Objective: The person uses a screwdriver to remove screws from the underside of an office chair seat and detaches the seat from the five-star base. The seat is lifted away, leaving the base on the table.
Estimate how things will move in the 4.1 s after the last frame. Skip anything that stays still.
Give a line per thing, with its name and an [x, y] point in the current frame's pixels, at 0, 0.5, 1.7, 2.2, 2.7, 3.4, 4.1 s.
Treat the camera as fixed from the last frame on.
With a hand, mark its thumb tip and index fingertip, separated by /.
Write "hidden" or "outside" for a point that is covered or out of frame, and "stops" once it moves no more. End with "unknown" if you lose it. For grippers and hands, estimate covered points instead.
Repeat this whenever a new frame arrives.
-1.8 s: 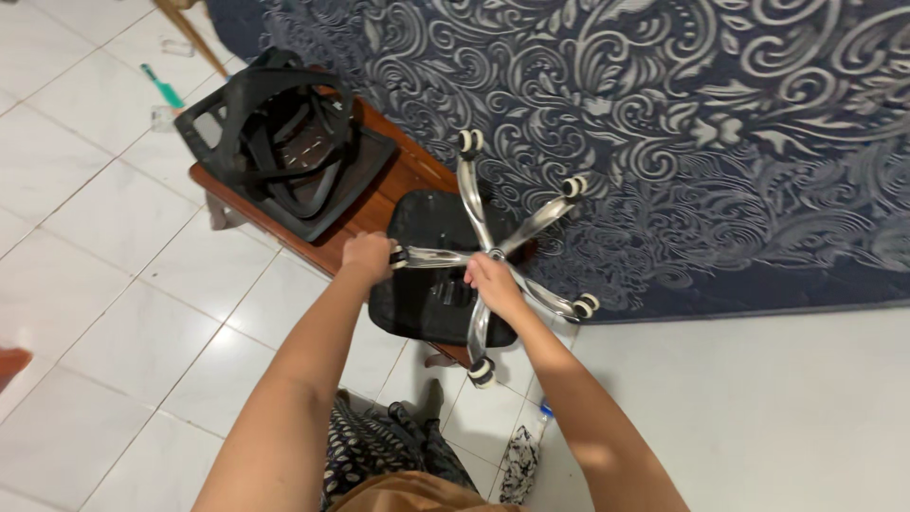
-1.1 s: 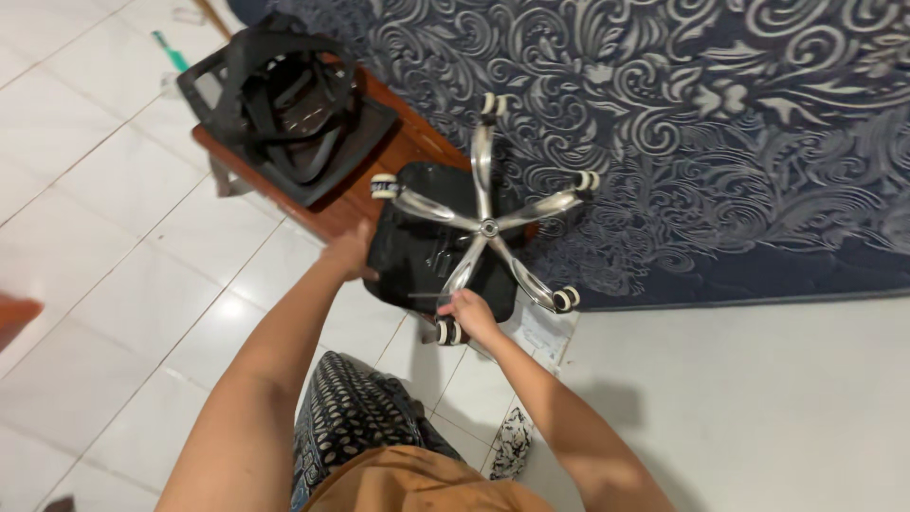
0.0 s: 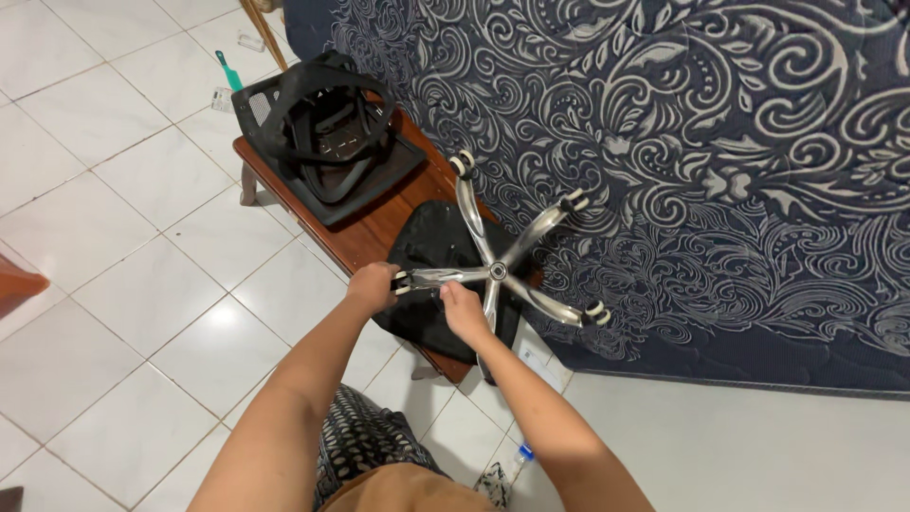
thin metal screwdriver: [431, 286] [421, 256] [412, 251] [410, 255] [401, 253] [481, 298] [442, 307]
left hand: [393, 301]/[395, 280] [384, 275]/[389, 256] [385, 274]/[391, 255] [385, 275]/[392, 255] [384, 276]/[393, 255] [383, 260]/[389, 247] [417, 323]/[414, 285]
right hand: [444, 289]/[445, 296] [431, 253]/[436, 260] [419, 247]/[423, 256] [416, 251]/[420, 261] [408, 260]/[413, 266] [505, 300]/[495, 308] [466, 317]/[454, 319]

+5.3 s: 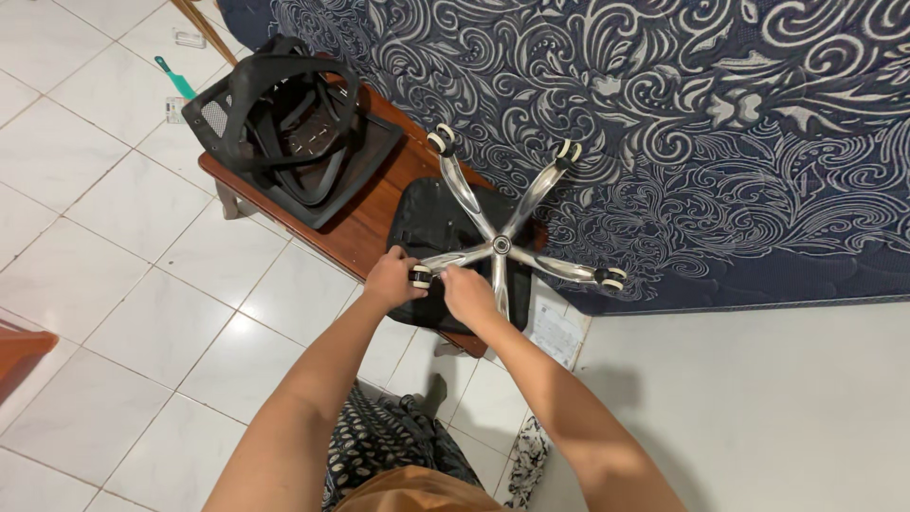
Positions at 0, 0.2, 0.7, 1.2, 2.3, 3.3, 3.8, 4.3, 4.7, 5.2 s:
chrome five-star chair base with casters and mounting plate: [500, 245] [498, 244] [494, 243] [494, 243] [494, 246] [496, 237] [498, 239] [485, 242] stops
thin metal screwdriver: [437, 274] [425, 268] hidden hidden hidden [451, 319] [400, 265] [419, 242] [404, 224] hidden
left hand: [423, 296]/[419, 266] [422, 292]/[410, 265] [417, 285]/[406, 261] [416, 283]/[404, 259] [411, 281]/[402, 259] [411, 219]/[388, 187] [405, 282]/[380, 254] [390, 257]/[375, 232] [384, 248]/[375, 220] [384, 248]/[374, 218]
right hand: [442, 273]/[447, 278] [434, 271]/[440, 276] [417, 276]/[422, 276] [418, 270]/[420, 272] [407, 280]/[410, 284] [475, 319]/[459, 326] [429, 267]/[413, 266] [436, 230]/[434, 250] [414, 219]/[425, 227] [393, 237]/[393, 237]

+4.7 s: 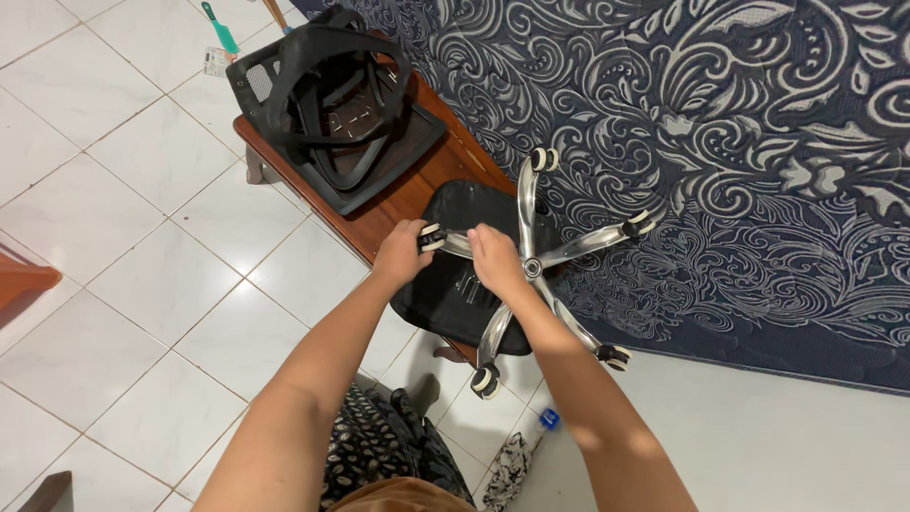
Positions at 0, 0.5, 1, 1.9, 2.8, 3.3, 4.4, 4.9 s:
thin metal screwdriver: [458, 236] hidden hidden [501, 230] [591, 308] hidden hidden hidden
left hand: [430, 254]/[425, 224] [429, 254]/[423, 222] [428, 245]/[429, 224] [428, 252]/[425, 224] [455, 265]/[470, 242] [467, 253]/[467, 240] [506, 225]/[510, 207] [461, 267]/[461, 246]
right hand: [469, 233]/[478, 242] [441, 245]/[440, 245] [429, 246]/[435, 246] [522, 232]/[516, 247] [580, 336]/[602, 315] [565, 315]/[583, 306] [531, 335]/[542, 327] [535, 333]/[541, 331]

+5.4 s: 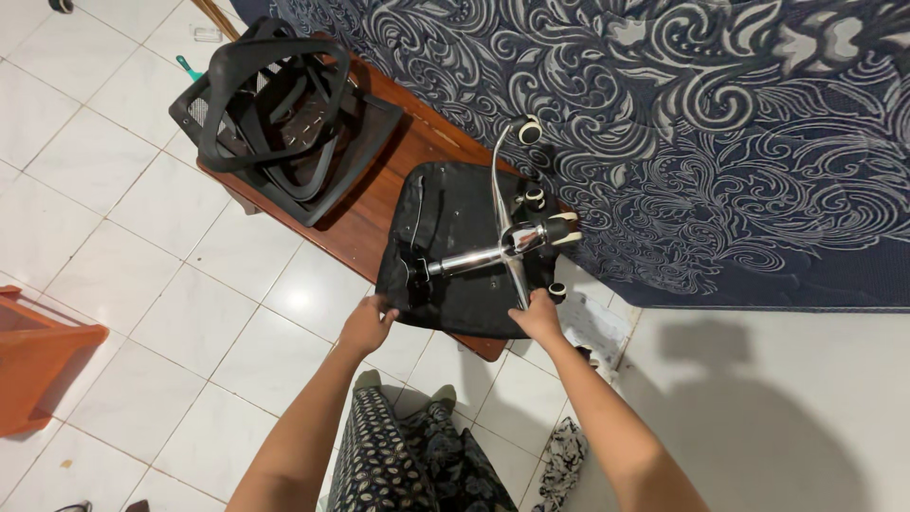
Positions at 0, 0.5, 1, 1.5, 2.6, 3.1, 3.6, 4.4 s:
chrome five-star chair base with casters and mounting plate: [508, 249] [506, 251] [500, 249] [523, 232] [451, 241] [454, 254] [474, 253] [474, 253]
thin metal screwdriver: hidden hidden hidden hidden [600, 333] [587, 294] [589, 276] [427, 248]
left hand: [396, 311]/[385, 303] [455, 309]/[452, 318] [453, 247]/[462, 249] [482, 217]/[475, 217] [479, 250]/[463, 235] [452, 276]/[437, 255] [370, 262]/[343, 240] [344, 215]/[347, 201]
right hand: [512, 312]/[532, 297] [509, 309]/[536, 295] [513, 307]/[537, 293] [536, 317]/[564, 303] [610, 337]/[602, 347] [608, 304]/[593, 313] [616, 299]/[606, 310] [440, 264]/[440, 269]

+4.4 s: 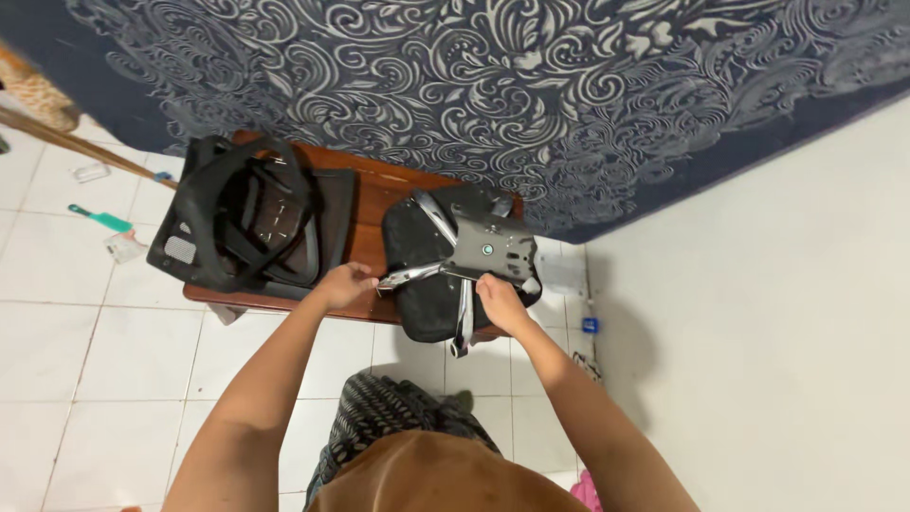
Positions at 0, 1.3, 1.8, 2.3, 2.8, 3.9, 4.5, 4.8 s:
thin metal screwdriver: [464, 276] [436, 262] [433, 261] [431, 266] [526, 257] [536, 289] [533, 292] [541, 294]
left hand: [376, 282]/[366, 271] [380, 294]/[375, 285] [377, 292]/[372, 281] [375, 287]/[371, 281] [395, 279]/[388, 270] [505, 319]/[494, 309] stops
right hand: [481, 283]/[480, 286] [433, 271]/[440, 276] [431, 269]/[439, 275] [430, 271]/[436, 277] [540, 263]/[537, 274] [552, 293]/[550, 299] stops

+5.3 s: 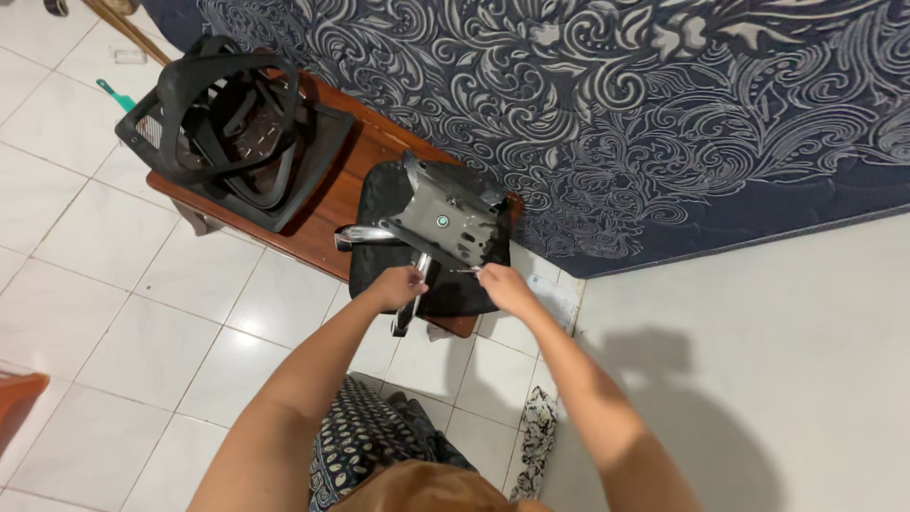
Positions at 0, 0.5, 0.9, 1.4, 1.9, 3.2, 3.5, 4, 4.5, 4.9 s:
thin metal screwdriver: [468, 270] [488, 208] [429, 154] [409, 156] [411, 154] [499, 179] [507, 205] [513, 200] [511, 207] [496, 205]
left hand: [424, 289]/[419, 278] [392, 246]/[383, 244] [376, 194]/[370, 193] [377, 169]/[372, 168] [379, 167]/[374, 167] [383, 171]/[380, 170] [397, 184]/[396, 184] [423, 218]/[418, 216] [426, 219]/[422, 218] [429, 214]/[428, 214]
right hand: [482, 272]/[484, 280] [514, 215]/[510, 226] [445, 154]/[444, 162] [412, 155]/[423, 166] [421, 151]/[429, 163] [520, 179]/[517, 190] [529, 209]/[528, 220] [531, 204]/[529, 211] [528, 207]/[536, 215] [510, 201]/[516, 209]

